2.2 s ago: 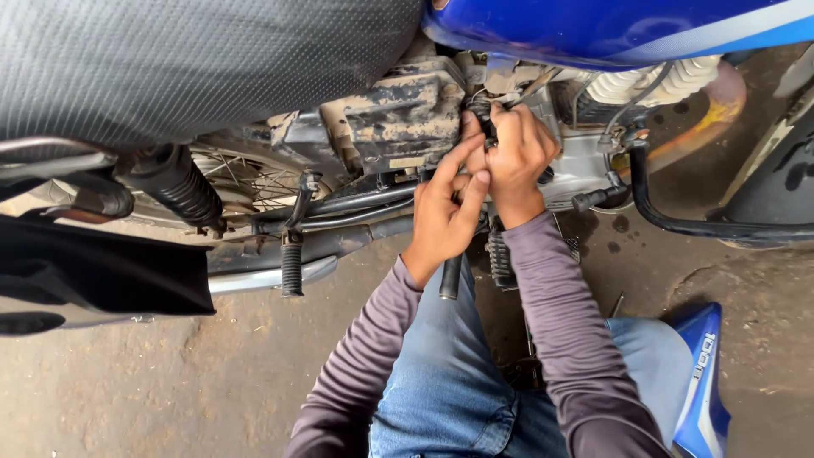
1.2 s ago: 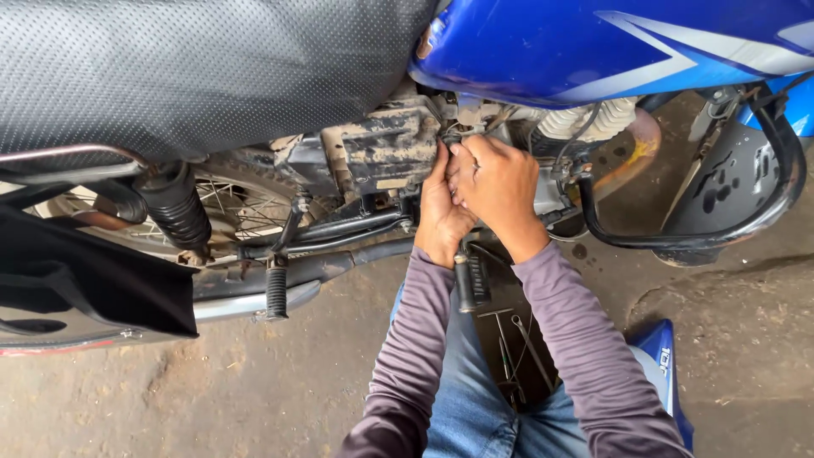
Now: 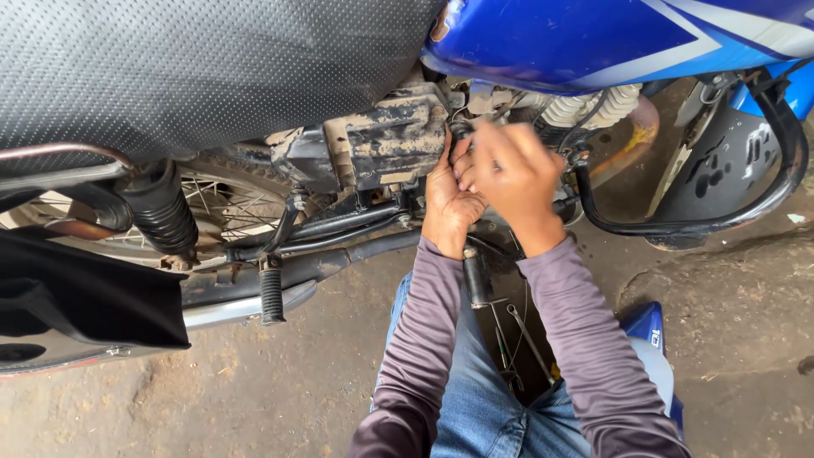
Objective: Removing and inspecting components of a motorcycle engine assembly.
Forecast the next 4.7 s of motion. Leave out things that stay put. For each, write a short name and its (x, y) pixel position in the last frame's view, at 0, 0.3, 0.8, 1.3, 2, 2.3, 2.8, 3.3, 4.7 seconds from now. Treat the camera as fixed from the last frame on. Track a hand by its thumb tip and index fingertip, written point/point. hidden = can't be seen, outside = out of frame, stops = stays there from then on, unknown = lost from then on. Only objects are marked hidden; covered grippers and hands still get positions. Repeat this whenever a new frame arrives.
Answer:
right hand: (477, 133)/(479, 119) (519, 100)/(517, 88) (513, 107)/(509, 104) (486, 122)/(489, 116) (477, 126)/(465, 113) (475, 134)/(463, 115) (473, 150)/(455, 126) (458, 164)/(452, 146) (472, 150)/(458, 125)

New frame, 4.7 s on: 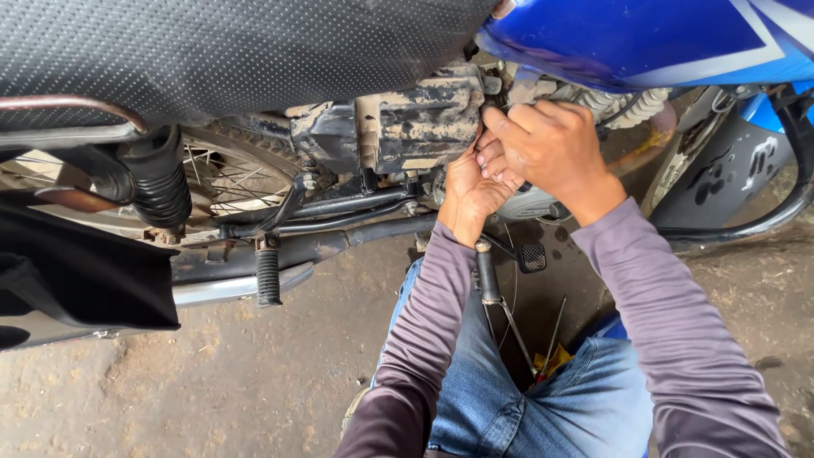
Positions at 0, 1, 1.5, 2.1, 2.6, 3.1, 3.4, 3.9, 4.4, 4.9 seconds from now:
left hand: (475, 116)/(477, 144) (474, 122)/(481, 131) (484, 131)/(494, 135) (481, 120)/(484, 138) (479, 117)/(501, 116) (475, 122)/(480, 139) (476, 121)/(498, 134) (478, 124)/(511, 125) (518, 198)/(516, 197) (493, 202)/(459, 172)
right hand: (499, 139)/(488, 111) (485, 122)/(490, 118) (491, 131)/(494, 123) (499, 118)/(491, 108) (487, 114)/(488, 100) (490, 120)/(486, 109) (516, 129)/(523, 116) (544, 140)/(546, 131) (540, 161)/(540, 152) (547, 98)/(543, 100)

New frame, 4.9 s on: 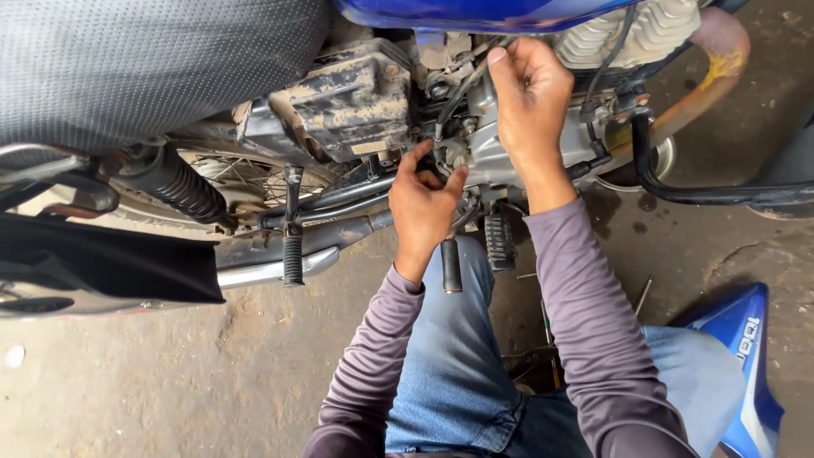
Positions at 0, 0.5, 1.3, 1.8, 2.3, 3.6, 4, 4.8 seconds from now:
small silver combination spanner: hidden hidden (436, 146) (464, 111) (497, 70) (473, 124) (461, 120) (664, 203)
left hand: (463, 172)/(429, 144) (468, 175)/(425, 131) (450, 179)/(422, 137) (442, 179)/(431, 135) (438, 180)/(428, 139) (449, 168)/(436, 140) (445, 169)/(433, 143) (623, 260)/(572, 299)
right hand: (499, 48)/(500, 51) (484, 99)/(488, 93) (450, 127)/(459, 123) (486, 78)/(486, 54) (481, 78)/(479, 81) (486, 65)/(477, 41) (485, 53)/(475, 58) (764, 120)/(678, 76)

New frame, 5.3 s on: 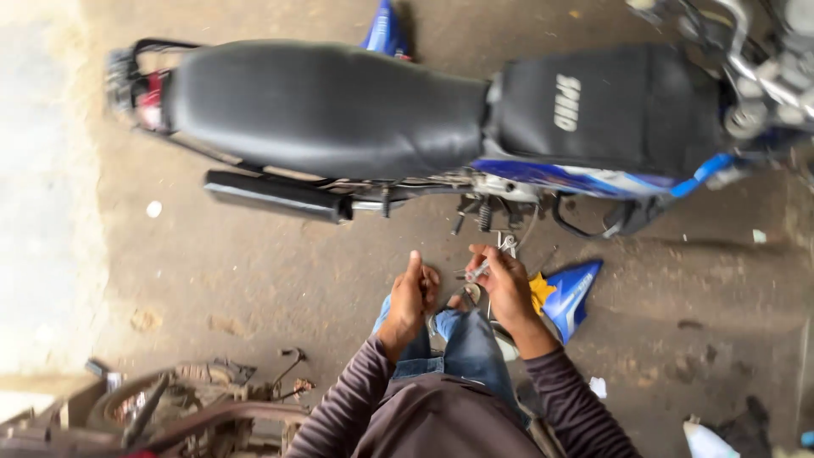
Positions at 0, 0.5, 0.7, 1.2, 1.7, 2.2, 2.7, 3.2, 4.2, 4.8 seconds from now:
small silver combination spanner: (480, 270) (228, 247) (135, 192) outside outside outside outside outside outside (509, 102)
small dark metal bolt: hidden (155, 269) (25, 258) outside outside outside outside hidden hidden hidden
left hand: (412, 254)/(434, 281) (77, 262)/(148, 225) outside/(1, 202) outside outside outside outside outside outside (523, 89)/(518, 97)
right hand: (493, 251)/(473, 251) (204, 261)/(203, 258) (32, 263)/(18, 248) outside outside outside outside outside outside (511, 96)/(506, 98)

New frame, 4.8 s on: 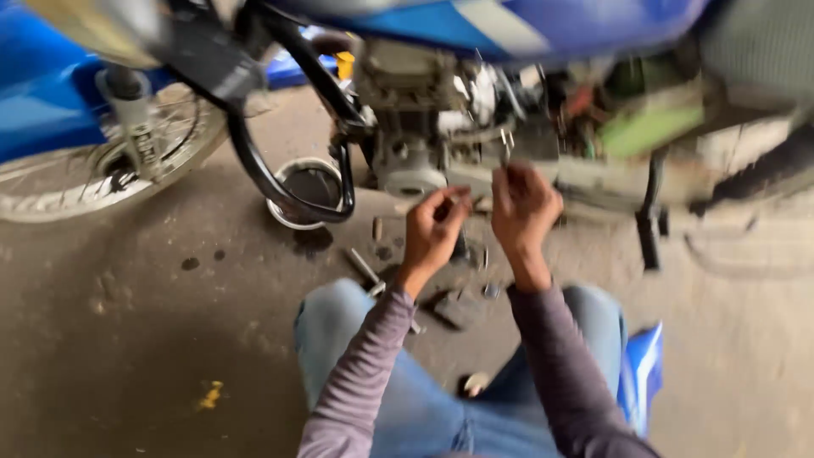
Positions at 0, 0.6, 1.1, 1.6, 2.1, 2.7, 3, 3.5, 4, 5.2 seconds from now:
small silver combination spanner: (507, 150) (532, 115) hidden hidden hidden hidden hidden hidden hidden hidden
left hand: (468, 200)/(470, 191) (508, 179)/(503, 168) (493, 194)/(487, 188) (489, 243)/(484, 243) (535, 128)/(524, 107) (538, 102)/(527, 78) (550, 95)/(541, 71) (542, 91)/(543, 57) (540, 82)/(531, 57) (506, 26)/(513, 39)
right hand: (501, 167)/(509, 166) (525, 125)/(531, 125) (527, 92)/(533, 86) (540, 85)/(549, 85) (532, 95)/(541, 94) (543, 88)/(552, 77) (551, 93)/(560, 86) (500, 96)/(503, 103) (541, 82)/(544, 78) (548, 106)/(545, 106)

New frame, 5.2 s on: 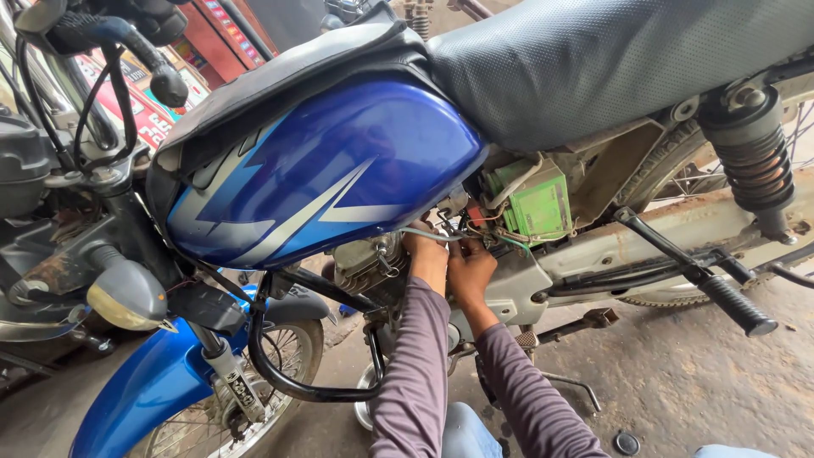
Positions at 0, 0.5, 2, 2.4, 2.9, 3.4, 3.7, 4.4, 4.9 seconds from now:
left hand: (415, 209)/(425, 213) (417, 209)/(426, 212) (439, 217)/(433, 214) (426, 215)/(431, 220) (433, 215)/(437, 223) (425, 224)/(429, 228) (434, 232)/(437, 233) (431, 228)/(431, 231) (429, 222)/(431, 225)
right hand: (454, 239)/(457, 239) (454, 240)/(456, 240) (453, 225)/(447, 223) (452, 227)/(444, 227) (451, 228)/(447, 229) (459, 235)/(452, 237) stops

